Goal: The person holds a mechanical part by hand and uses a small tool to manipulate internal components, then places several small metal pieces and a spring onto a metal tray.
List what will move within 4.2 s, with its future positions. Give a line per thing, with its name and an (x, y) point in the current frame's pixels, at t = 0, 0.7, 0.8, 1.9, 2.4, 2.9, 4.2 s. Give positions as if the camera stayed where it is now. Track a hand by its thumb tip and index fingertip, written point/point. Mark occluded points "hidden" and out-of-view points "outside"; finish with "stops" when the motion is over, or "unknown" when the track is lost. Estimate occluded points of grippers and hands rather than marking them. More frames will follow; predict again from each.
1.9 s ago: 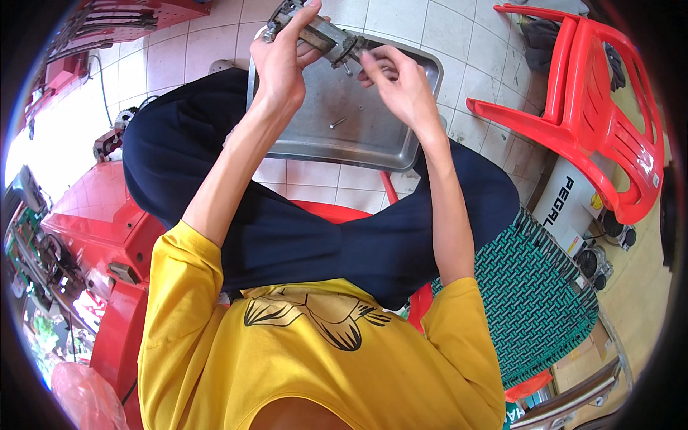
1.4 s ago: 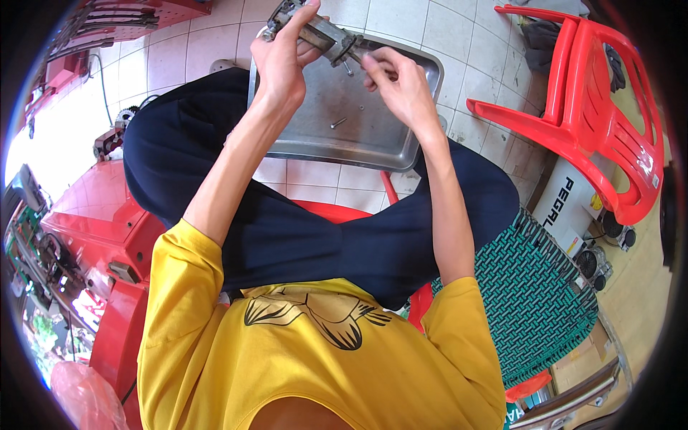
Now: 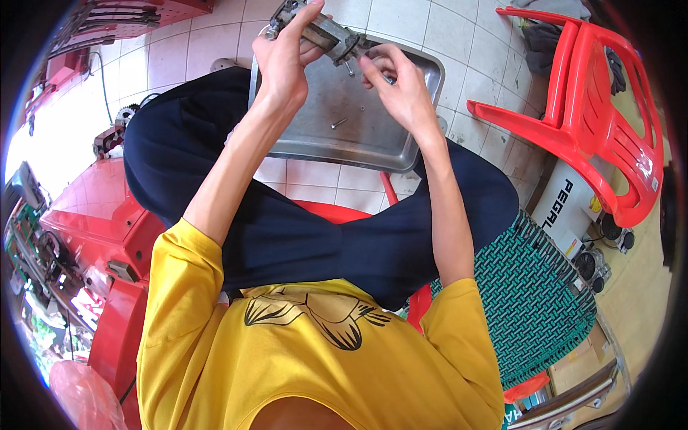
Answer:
grey metal mechanical part with threaded rod: (328, 37) (327, 35) (327, 35) (327, 35) (324, 35) (325, 36) (341, 58)
left hand: (313, 8)/(312, 11) (308, 7)/(307, 9) (308, 7)/(308, 9) (311, 6)/(308, 9) (308, 6)/(307, 8) (313, 9)/(313, 10) (343, 35)/(337, 32)
right hand: (360, 58)/(365, 61) (360, 59)/(362, 70) (360, 59)/(363, 69) (366, 56)/(365, 68) (361, 57)/(359, 82) (359, 60)/(353, 91) (391, 63)/(394, 50)

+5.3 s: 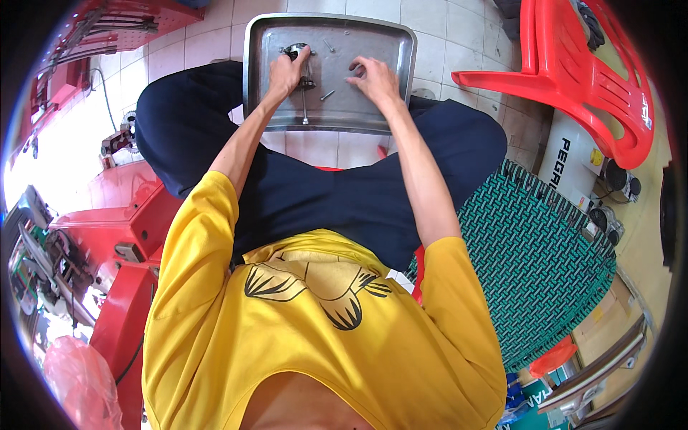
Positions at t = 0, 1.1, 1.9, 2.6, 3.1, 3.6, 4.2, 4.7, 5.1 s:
small silver bolt: (327, 96) (327, 96) (337, 58) (350, 14) (343, 16) (346, 13) (343, 20) stops
small metal nut: hidden (342, 57) (349, 37) (357, 14) (350, 15) (353, 12) (353, 18) (354, 23) hidden
left hand: (311, 48)/(291, 67) (316, 61)/(294, 59) (334, 81)/(329, 76) (343, 16)/(339, 17) (334, 14)/(335, 19) (337, 14)/(339, 20) (338, 18)/(332, 18) stops
right hand: (349, 81)/(354, 69) (340, 62)/(345, 55) (400, 5)/(398, 3) (356, 13)/(354, 11) (352, 17)/(349, 12) (356, 12)/(355, 11) (344, 27)/(348, 29) (342, 25)/(354, 26) (344, 28)/(346, 30)

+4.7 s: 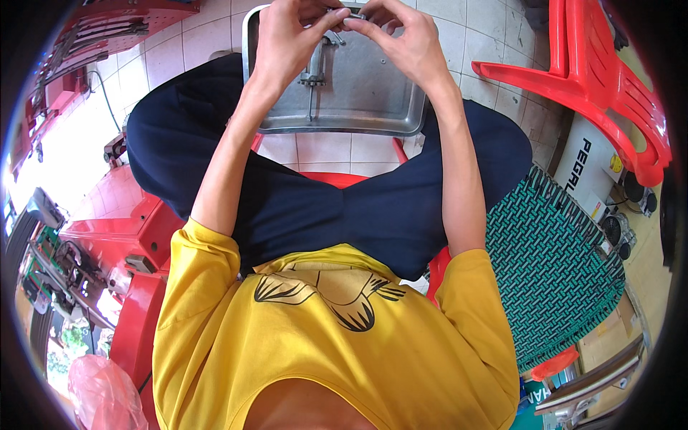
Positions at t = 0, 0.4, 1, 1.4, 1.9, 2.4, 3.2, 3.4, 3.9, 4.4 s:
small silver bolt: (353, 15) (351, 15) (350, 14) (348, 14) (350, 15) (351, 14) (354, 66) (354, 92) (374, 114) (391, 121)
small metal nut: (362, 16) hidden hidden hidden (364, 17) (364, 17) hidden hidden hidden (416, 113)
left hand: (342, 10)/(331, 8) (347, 14)/(334, 7) (354, 17)/(339, 9) (358, 19)/(340, 7) (359, 19)/(340, 5) (352, 17)/(341, 1) (357, 68)/(346, 53) (355, 95)/(342, 79) (370, 112)/(348, 93) (378, 110)/(347, 79)
right hand: (349, 20)/(363, 19) (351, 23)/(353, 24) (360, 19)/(364, 17) (357, 23)/(365, 28) (362, 19)/(366, 20) (360, 24)/(361, 18) (366, 65)/(367, 68) (365, 90)/(367, 98) (391, 108)/(387, 119) (399, 124)/(430, 101)

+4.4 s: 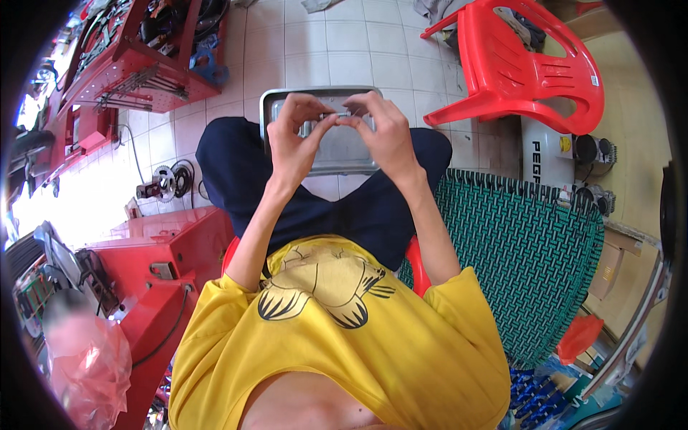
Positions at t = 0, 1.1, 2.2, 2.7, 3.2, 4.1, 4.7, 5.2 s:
small silver bolt: (335, 114) (332, 121) (340, 122) (336, 117) (340, 125) (343, 125) (341, 105) (344, 96)
small metal nut: (347, 114) (345, 121) (351, 123) (349, 116) (352, 124) (356, 125) (351, 104) (355, 97)
left hand: (333, 117)/(319, 105) (332, 124)/(312, 110) (330, 120)/(327, 128) (325, 120)/(325, 125) (329, 126)/(331, 129) (332, 127)/(334, 125) (331, 108)/(333, 106) (335, 100)/(335, 96)
right hand: (342, 120)/(352, 108) (347, 110)/(350, 125) (350, 121)/(351, 130) (347, 125)/(351, 114) (347, 133)/(352, 121) (349, 128)/(352, 124) (343, 109)/(347, 105) (350, 102)/(355, 97)

